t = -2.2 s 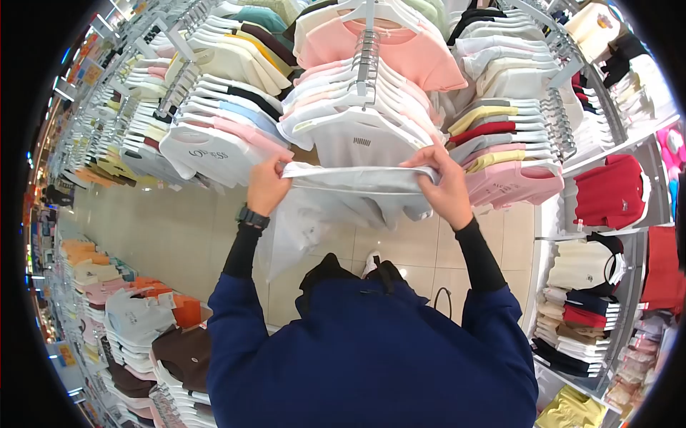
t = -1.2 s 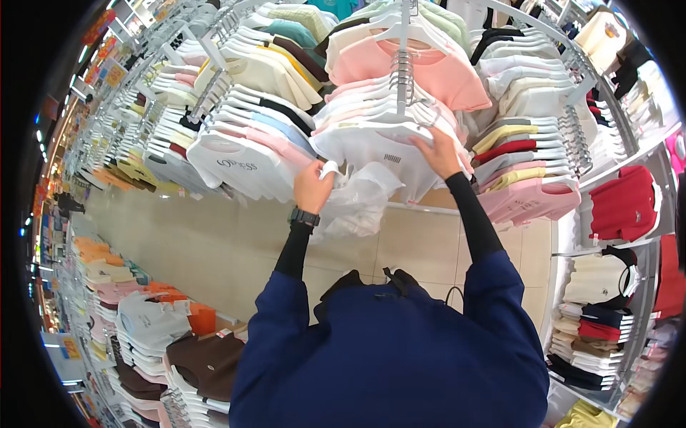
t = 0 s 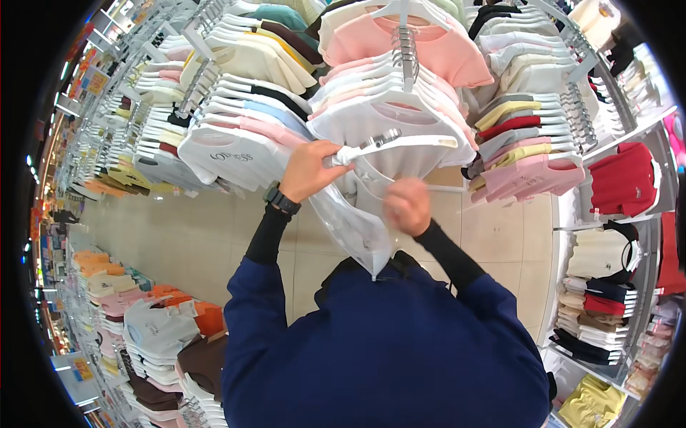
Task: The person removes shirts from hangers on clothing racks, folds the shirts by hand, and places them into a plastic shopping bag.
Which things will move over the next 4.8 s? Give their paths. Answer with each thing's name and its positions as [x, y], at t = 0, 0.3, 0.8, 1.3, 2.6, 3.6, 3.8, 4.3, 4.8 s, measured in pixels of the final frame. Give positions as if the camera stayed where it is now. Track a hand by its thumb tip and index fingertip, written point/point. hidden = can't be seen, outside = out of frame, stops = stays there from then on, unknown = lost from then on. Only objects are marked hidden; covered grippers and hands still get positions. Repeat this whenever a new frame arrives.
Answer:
white T-shirt with small dark logo: [370, 187] [363, 187] [367, 186] [385, 189] [399, 160] [393, 146] [394, 155] stops
white plastic hanger: [394, 142] [379, 145] [353, 156] [374, 148] [396, 122] [409, 113] stops
translucent plastic bag: [354, 230] [340, 229] [305, 227] [350, 221] [362, 197] [333, 197] [277, 236] [207, 290] [181, 259]
left hand: [352, 166]/[345, 154] [332, 164]/[325, 152] [311, 172]/[300, 162] [349, 163]/[338, 155] [369, 134]/[360, 129] [295, 182]/[297, 174] [251, 201]/[250, 199] [182, 273]/[184, 267] [161, 255]/[164, 250]
right hand: [382, 202]/[387, 192] [396, 199]/[399, 189] [432, 179]/[434, 174] [401, 161]/[403, 145] [425, 129]/[428, 120] [448, 135]/[453, 123] [318, 205]/[312, 190] [200, 276]/[194, 269] [164, 216]/[163, 217]

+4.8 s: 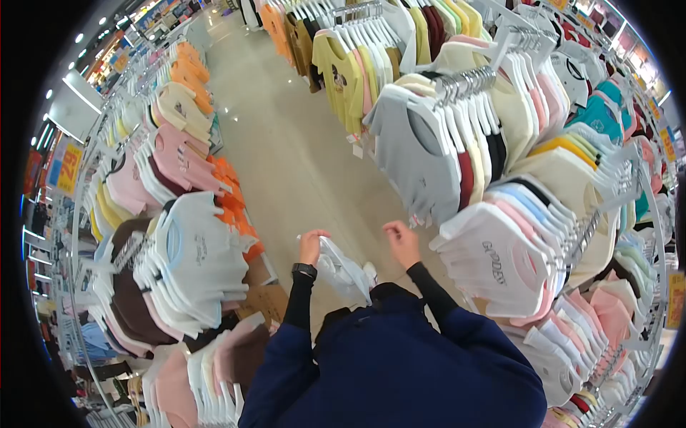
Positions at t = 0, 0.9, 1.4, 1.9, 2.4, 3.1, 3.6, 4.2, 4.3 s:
translucent plastic bag: [343, 273] [326, 140] [320, 143] [318, 143] [284, 112] [227, 101] [212, 107] [226, 79] [227, 72]
light grey T-shirt: [413, 155] [391, 139] [380, 136] [384, 151] [313, 114] [263, 106] [272, 88] [247, 73] [245, 66]
white plastic hanger: [434, 116] [434, 116] [407, 99] [361, 53] [348, 39] [348, 39] hidden hidden hidden
left hand: [318, 234]/[328, 234] [355, 111]/[354, 99] [350, 104]/[351, 108] [352, 129]/[352, 132] [295, 88]/[298, 89] [218, 65]/[222, 67] [221, 71]/[222, 79] [232, 61]/[232, 58] [231, 55]/[232, 52]
right hand: [390, 230]/[387, 228] [399, 100]/[399, 106] [398, 95]/[393, 100] [398, 75]/[394, 77] [362, 124]/[366, 123] [323, 97]/[321, 96] [294, 46]/[289, 53] [238, 56]/[238, 61] [235, 50]/[237, 52]

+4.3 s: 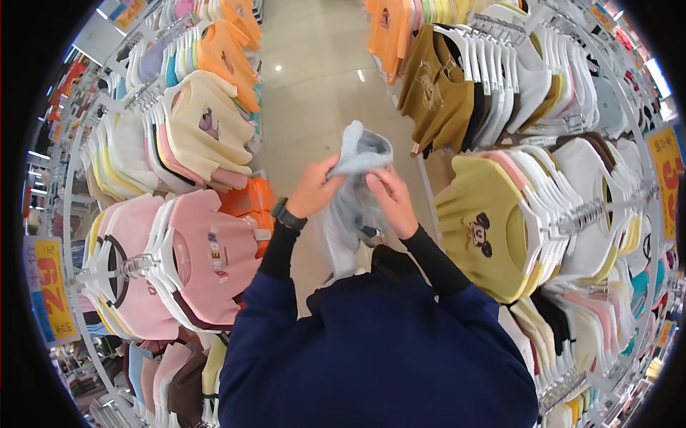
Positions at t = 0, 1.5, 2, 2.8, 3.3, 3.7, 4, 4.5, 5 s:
translucent plastic bag: [339, 246] [269, 27] outside outside outside outside outside outside outside
light grey T-shirt: [359, 173] [301, 6] outside outside outside outside outside outside outside
left hand: [345, 175]/[349, 158] [277, 10]/[274, 10] outside outside outside outside outside outside outside
right hand: [365, 182]/[363, 173] outside outside outside outside outside outside outside outside

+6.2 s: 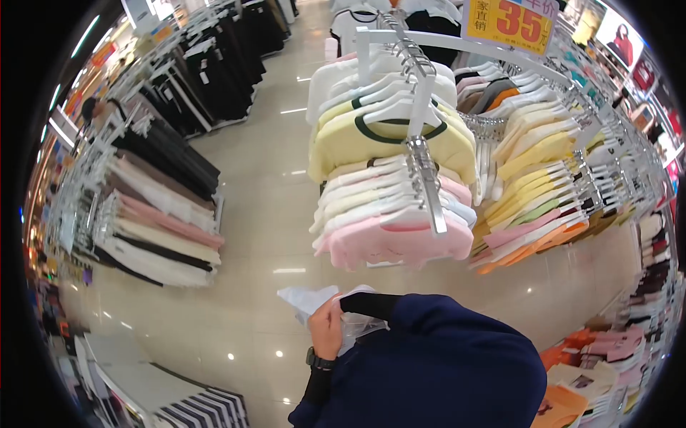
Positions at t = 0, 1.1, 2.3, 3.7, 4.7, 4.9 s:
translucent plastic bag: [327, 312] [232, 141] [295, 76] [393, 20] [456, 40] [470, 37]
white T-shirt with green lettering: hidden [271, 168] [310, 70] [413, 25] [478, 41] [486, 42]
left hand: [337, 302]/[340, 296] [226, 125]/[235, 128] [300, 66]/[304, 66] [408, 14]/[415, 16] [476, 39]/[477, 42] [491, 37]/[492, 40]
right hand: [344, 306]/[343, 303] [265, 168]/[267, 166] [309, 73]/[311, 69] [418, 36]/[422, 38] [480, 41]/[483, 42] [496, 44]/[497, 45]

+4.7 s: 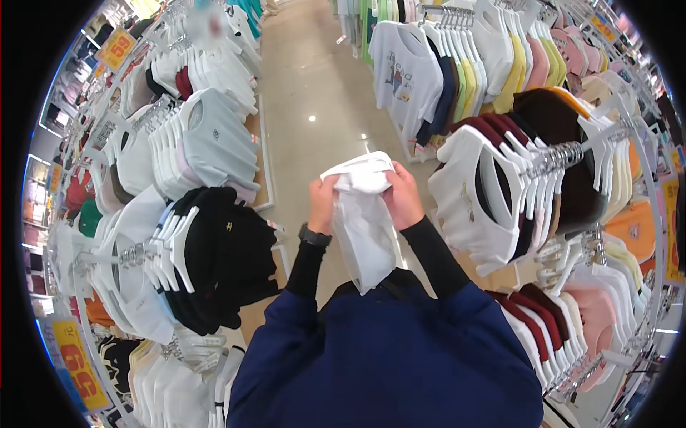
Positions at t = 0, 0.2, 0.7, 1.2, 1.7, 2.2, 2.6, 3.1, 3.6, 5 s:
translucent plastic bag: [364, 244] [354, 199] [284, 92] [279, 85] [276, 50] [302, 14] [307, 7] outside outside outside
white T-shirt with green lettering: [360, 173] [376, 150] [348, 59] [322, 46] [315, 28] [329, 9] [337, 6] outside outside outside
white plastic hanger: hidden hidden hidden [385, 6] [385, 6] [385, 6] [385, 6] [391, 9] [393, 4] [364, 15]
left hand: [338, 177]/[346, 176] [331, 122]/[337, 122] [282, 42]/[286, 42] [299, 49]/[292, 56] [295, 12]/[299, 14] outside outside outside outside outside
right hand: [384, 170]/[377, 161] [390, 123]/[380, 119] [370, 28]/[361, 36] [323, 20]/[320, 29] [346, 18]/[345, 17] [357, 10]/[355, 7] [360, 14]/[361, 15] outside outside outside

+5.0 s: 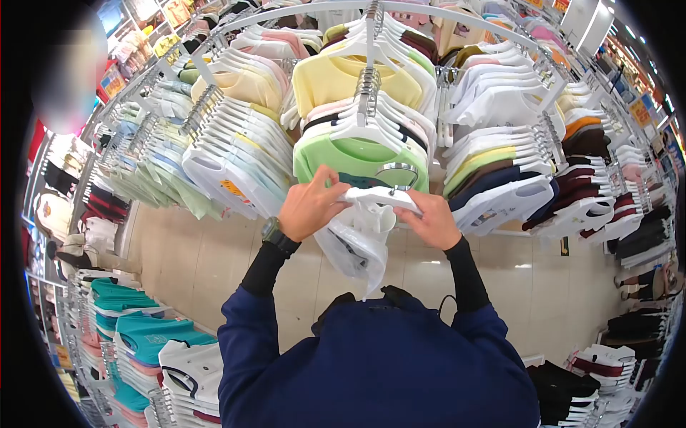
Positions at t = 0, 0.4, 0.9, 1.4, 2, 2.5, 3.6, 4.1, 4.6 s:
translucent plastic bag: [352, 251] [336, 249] [336, 246] [321, 250] [310, 255] [303, 260] [333, 225] [294, 229] [312, 228]
white T-shirt with green lettering: [368, 219] [359, 214] [362, 214] [378, 214] [370, 214] [366, 212] [377, 204] [359, 196] [365, 193]
white plastic hanger: [377, 196] [382, 171] [366, 181] [357, 169] [345, 170] [349, 184] [373, 143] [360, 149] [360, 148]
left hand: [345, 204]/[343, 189] [340, 186]/[326, 175] [327, 192]/[317, 178] [314, 185]/[304, 179] [301, 189]/[294, 179] [305, 199]/[297, 190] [333, 163]/[320, 155] [323, 169]/[308, 166] [324, 162]/[309, 159]
right hand: [398, 211]/[399, 199] [391, 212]/[387, 202] [404, 215]/[404, 207] [441, 200]/[447, 191] [440, 196]/[443, 187] [443, 194]/[438, 189] [404, 155]/[407, 143] [390, 166]/[393, 156] [410, 177]/[414, 164]

